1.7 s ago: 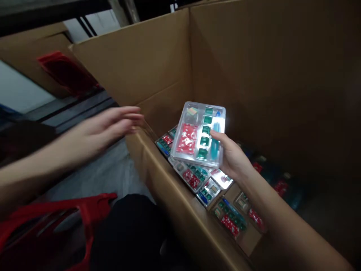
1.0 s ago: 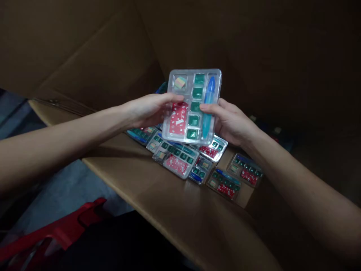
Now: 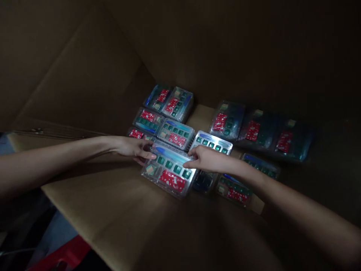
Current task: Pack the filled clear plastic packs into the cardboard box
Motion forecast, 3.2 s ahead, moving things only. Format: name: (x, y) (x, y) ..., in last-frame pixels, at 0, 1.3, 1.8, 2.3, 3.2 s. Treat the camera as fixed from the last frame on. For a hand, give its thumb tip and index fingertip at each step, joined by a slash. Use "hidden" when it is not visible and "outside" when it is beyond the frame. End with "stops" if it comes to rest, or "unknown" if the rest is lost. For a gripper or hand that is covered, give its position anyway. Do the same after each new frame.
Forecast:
short stack of filled clear packs: (169, 171) (172, 173) (177, 174) stops
left hand: (158, 159)/(166, 149) (160, 156)/(164, 142) (158, 139)/(160, 128) (169, 108)/(171, 103) (178, 109)/(176, 100)
right hand: (182, 167)/(189, 167) (182, 151)/(187, 162) (192, 106)/(193, 115) unknown

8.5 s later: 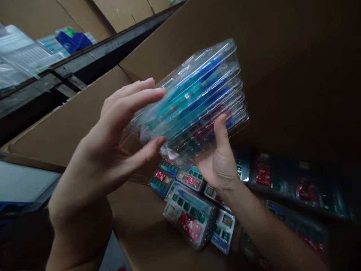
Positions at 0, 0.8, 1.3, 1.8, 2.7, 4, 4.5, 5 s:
tall stack of filled clear packs: (192, 102) (200, 94) (202, 101) (195, 118) (185, 135) (153, 123) hidden hidden
left hand: (166, 139)/(169, 86) (184, 148)/(195, 91) (193, 164)/(187, 95) unknown
right hand: (213, 111)/(195, 104) (223, 105)/(202, 98) unknown

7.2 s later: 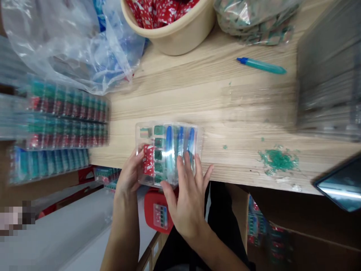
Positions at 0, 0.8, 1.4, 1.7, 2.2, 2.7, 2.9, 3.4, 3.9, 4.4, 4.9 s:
tall stack of filled clear packs: (168, 154) (168, 155) (165, 152) (162, 153) (163, 151) (153, 154) (156, 153) (155, 107) (178, 84) (176, 91) (176, 91)
left hand: (146, 150)/(149, 145) (147, 154)/(146, 151) (144, 151)/(143, 138) (136, 152)/(141, 146) (139, 151)/(141, 149) (135, 153)/(138, 151) unknown
right hand: (165, 180)/(178, 153) (167, 181)/(196, 154) (173, 178)/(201, 154) (159, 184)/(189, 154) (162, 183)/(194, 153) (151, 188)/(182, 155) (149, 186)/(176, 154) (155, 132)/(179, 103) (190, 74)/(204, 75) (187, 67)/(208, 66) (168, 189)/(166, 172)

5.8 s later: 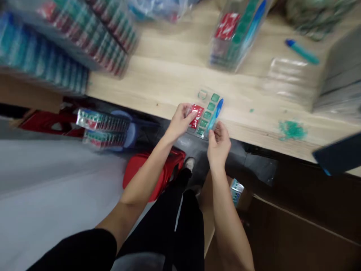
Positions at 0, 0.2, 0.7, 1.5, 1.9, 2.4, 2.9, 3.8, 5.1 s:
tall stack of filled clear packs: (237, 34) (237, 34) (237, 34) (237, 34) (237, 34) (237, 34) (237, 34) (211, 50) (220, 61)
single filled clear pack: (205, 113) (167, 137) (141, 182) (144, 182) stops
left hand: (196, 112)/(193, 107) (158, 143)/(157, 135) (137, 187)/(134, 183) (208, 206)/(211, 206) (213, 218)/(214, 219) (182, 199)/(185, 199) (191, 65)/(184, 58) (187, 40)/(193, 49) unknown
right hand: (211, 129)/(215, 120) (182, 159)/(183, 149) (204, 218)/(203, 212) (218, 245)/(215, 239) (201, 232)/(198, 227) (203, 240)/(199, 235) (255, 171)/(237, 162) (266, 27)/(238, 33) (218, 82)/(254, 46)

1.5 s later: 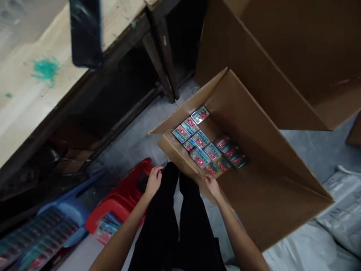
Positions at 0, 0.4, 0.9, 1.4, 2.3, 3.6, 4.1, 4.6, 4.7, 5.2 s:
left hand: (159, 171)/(164, 168) (175, 171)/(179, 170) (125, 197)/(130, 192) outside outside unknown
right hand: (205, 177)/(202, 176) (187, 187)/(184, 187) (188, 191)/(185, 191) outside/(25, 139) outside outside outside outside outside outside

